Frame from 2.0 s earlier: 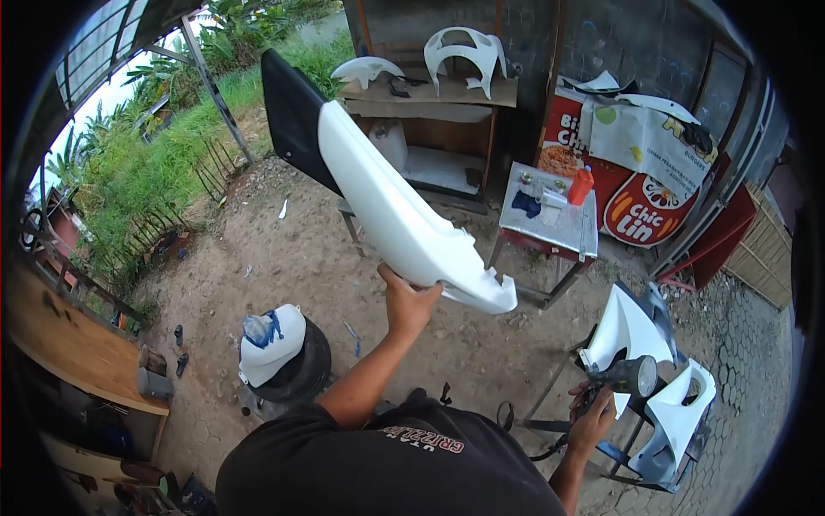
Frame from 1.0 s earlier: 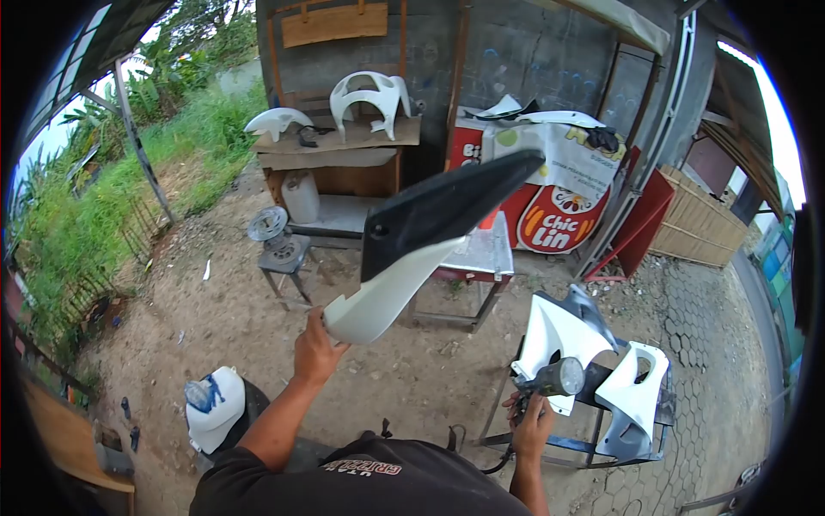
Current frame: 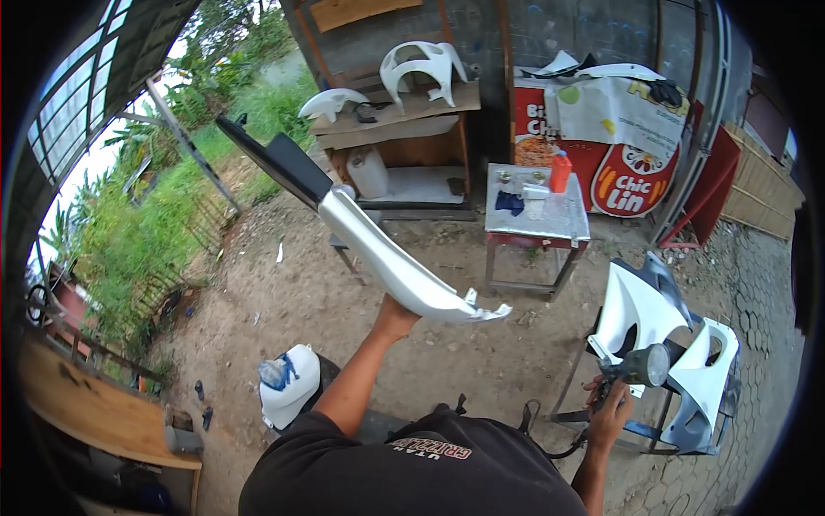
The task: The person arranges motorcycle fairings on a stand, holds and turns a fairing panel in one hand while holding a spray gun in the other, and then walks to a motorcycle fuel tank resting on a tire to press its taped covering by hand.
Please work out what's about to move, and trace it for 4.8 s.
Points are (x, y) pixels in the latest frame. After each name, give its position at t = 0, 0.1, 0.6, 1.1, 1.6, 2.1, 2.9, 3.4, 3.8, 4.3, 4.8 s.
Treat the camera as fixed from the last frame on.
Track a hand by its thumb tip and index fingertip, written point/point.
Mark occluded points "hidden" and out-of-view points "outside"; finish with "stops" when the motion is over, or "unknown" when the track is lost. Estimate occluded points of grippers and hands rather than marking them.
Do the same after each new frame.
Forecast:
long white fairing panel with black tip: (374, 250) (367, 249) (367, 272) (376, 269) (389, 263) (413, 251) (407, 267) (406, 289) stops
paint spray gun with metal cup and hose: (629, 370) (629, 370) (631, 370) (627, 364) (625, 359) (628, 362) (623, 348) (599, 293) (567, 294) (568, 299) (624, 285)
left hand: (427, 309)/(419, 284) (430, 306)/(423, 285) (437, 288)/(430, 269) (415, 274)/(399, 253) (412, 265)/(386, 231) (395, 259)/(384, 240) (400, 276)/(384, 256) (411, 296)/(391, 272) (416, 301)/(396, 274) stops
right hand: (622, 377)/(601, 381) (623, 377)/(601, 381) (624, 374)/(601, 377) (619, 370)/(598, 372) (619, 365)/(596, 368) (618, 370)/(598, 371) (616, 354)/(588, 354) (590, 311)/(572, 326) (562, 313)/(541, 333) (566, 315)/(542, 332) (615, 300)/(590, 313)

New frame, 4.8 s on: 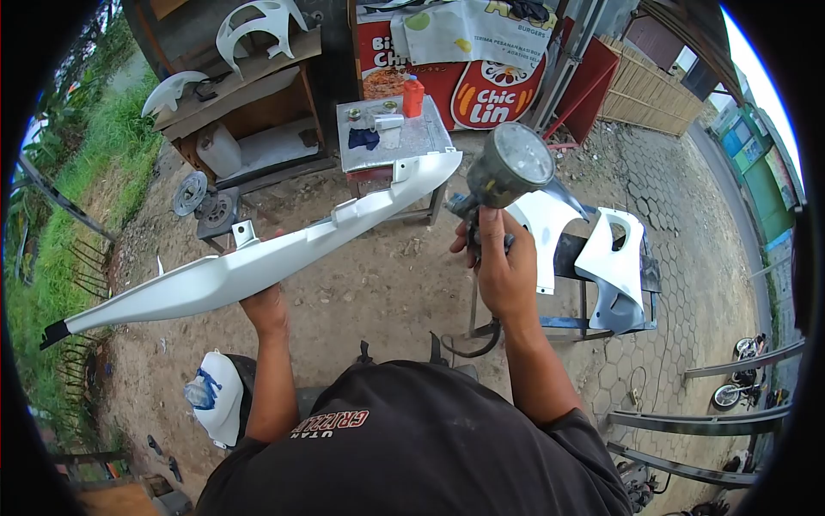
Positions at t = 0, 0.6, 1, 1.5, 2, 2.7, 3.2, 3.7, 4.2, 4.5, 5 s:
long white fairing panel with black tip: (264, 263) (268, 261) (267, 260) (267, 258) (267, 248) (281, 220) (272, 239) (270, 247) (270, 248) (272, 247) (275, 243)
paint spray gun with metal cup and hose: (494, 186) (464, 189) (476, 172) (459, 163) (499, 174) (570, 208) (560, 178) (502, 175) (540, 165) (515, 167) (533, 175)
left hand: (275, 266)/(250, 246) (275, 260)/(250, 239) (276, 263)/(238, 242) (271, 262)/(248, 245) (271, 257)/(255, 241) (249, 245)/(252, 232) (242, 260)/(240, 241) (242, 266)/(235, 247) (241, 266)/(235, 249) (244, 265)/(237, 248) (246, 262)/(241, 244)
right hand: (486, 204)/(462, 225) (464, 208)/(457, 238) (473, 191)/(469, 221) (462, 185)/(462, 217) (491, 193)/(466, 218) (564, 220)/(529, 234) (555, 194)/(520, 220) (502, 194)/(469, 230) (533, 182)/(500, 213) (512, 187)/(476, 215) (529, 191)/(495, 223)

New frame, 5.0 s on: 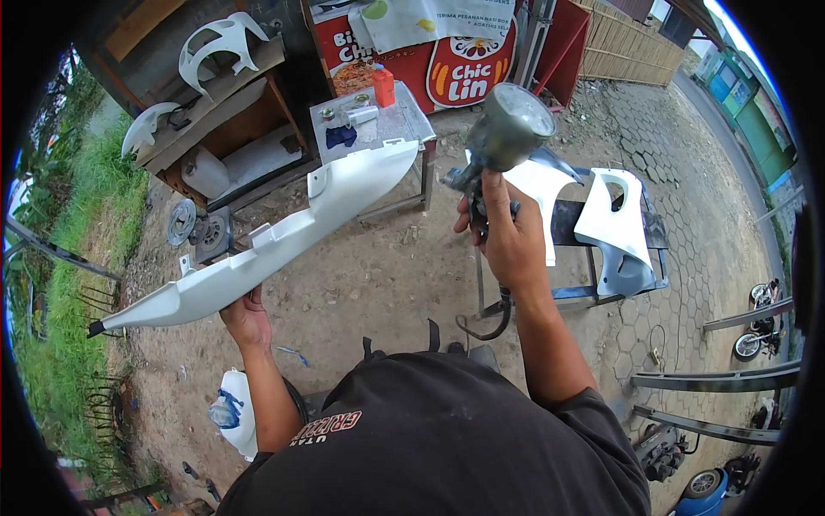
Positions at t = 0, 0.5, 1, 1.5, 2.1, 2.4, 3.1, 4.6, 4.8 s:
long white fairing panel with black tip: (258, 262) (255, 245) (266, 243) (264, 245) (270, 245) stops
paint spray gun with metal cup and hose: (495, 150) (492, 177) (446, 159) (436, 158) (420, 172) (462, 151) (433, 177) (455, 158) (464, 149)
left hand: (233, 285)/(226, 268) (244, 276)/(240, 264) (261, 272)/(259, 261) (262, 277)/(262, 266) (269, 274)/(265, 264) (267, 275)/(261, 265) (266, 277)/(259, 265) (270, 276)/(267, 265) (269, 276)/(266, 265)
right hand: (492, 169)/(463, 209) (491, 193)/(461, 224) (439, 183)/(429, 207) (430, 182)/(418, 219) (419, 196)/(407, 229) (456, 172)/(439, 207) (429, 201)/(417, 235) (457, 178)/(438, 223) (461, 169)/(440, 216)

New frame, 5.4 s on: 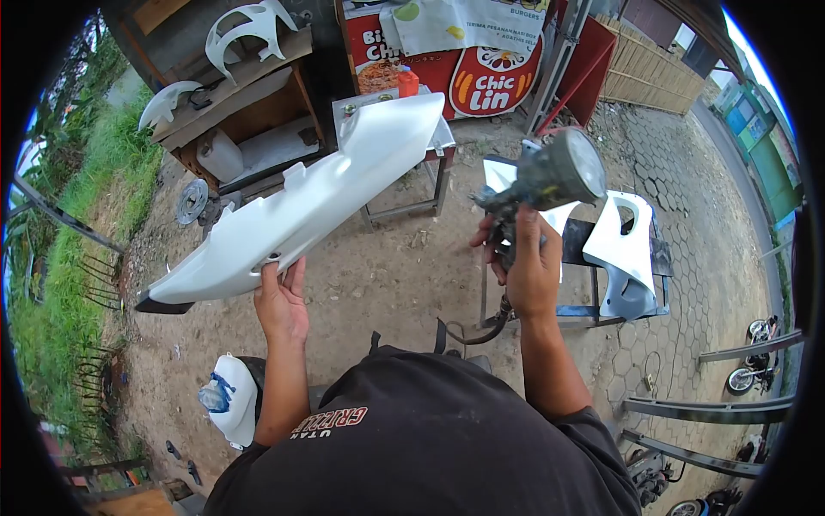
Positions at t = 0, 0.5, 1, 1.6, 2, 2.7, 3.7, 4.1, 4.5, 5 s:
long white fairing panel with black tip: (284, 222) (302, 198) (277, 206) (290, 225) (303, 224) (316, 219) (315, 216) (313, 214) (312, 212) (298, 212)
paint spray gun with metal cup and hose: (538, 188) (542, 212) (514, 224) (528, 213) (510, 185) (487, 145) (500, 109) (485, 108) (504, 98) (525, 91)
left hand: (270, 259)/(272, 249) (280, 256)/(308, 250) (281, 265)/(318, 270) (285, 272)/(316, 271) (284, 273)/(312, 270) (286, 268)/(310, 265) stops
right hand: (528, 203)/(488, 223) (533, 226)/(496, 244) (507, 242)/(472, 258) (519, 226)/(478, 231) (497, 205)/(458, 224) (488, 171)/(451, 205) (500, 130)/(460, 175) (490, 131)/(449, 183) (500, 119)/(459, 172) (510, 122)/(461, 162)

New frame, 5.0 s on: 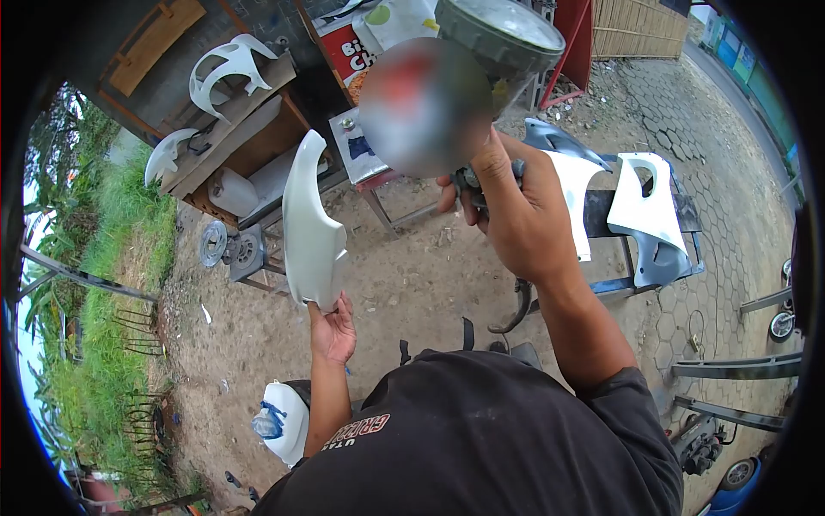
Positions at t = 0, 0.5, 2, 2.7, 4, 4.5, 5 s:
long white fairing panel with black tip: (311, 240) (321, 239) (326, 250) (329, 257) (395, 236) (383, 261) (350, 272)
paint spray gun with metal cup and hose: (487, 80) (421, 65) (455, 136) (478, 154) (575, 312) (560, 310) (512, 315)
left hand: (311, 295)/(334, 286) (311, 295)/(338, 286) (300, 304)/(319, 295) (296, 308)/(314, 298) (366, 283)/(375, 277) (367, 293)/(370, 288) (347, 294)/(347, 290)
right hand: (475, 122)/(440, 173) (416, 136)/(416, 158) (455, 170)/(451, 210) (481, 185)/(465, 218) (575, 327)/(565, 323) (550, 326)/(539, 325) (504, 337)/(494, 337)

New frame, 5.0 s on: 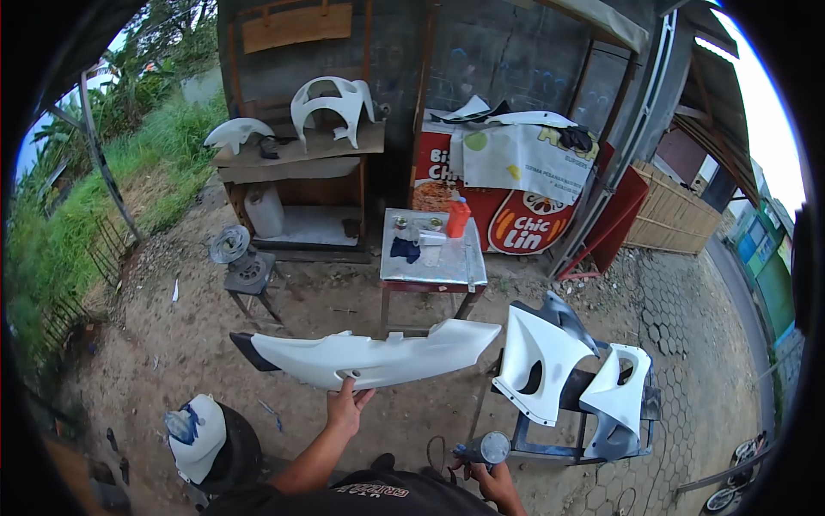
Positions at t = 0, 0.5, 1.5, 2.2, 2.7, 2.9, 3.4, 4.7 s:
long white fairing panel with black tip: (361, 360) (361, 354) (483, 398) (668, 435) (681, 426) (670, 415) (650, 408) (638, 413)
paint spray gun with metal cup and hose: (487, 450) (490, 480) outside outside outside outside outside outside
left hand: (352, 377)/(349, 372) (363, 371)/(357, 368) (470, 415)/(456, 400) (661, 443)/(656, 427) (678, 434)/(669, 422) (668, 421)/(656, 411) (650, 410)/(638, 402) (638, 412)/(626, 403)
right hand: (474, 465)/(466, 462) (464, 487)/(463, 483) outside outside outside outside outside outside

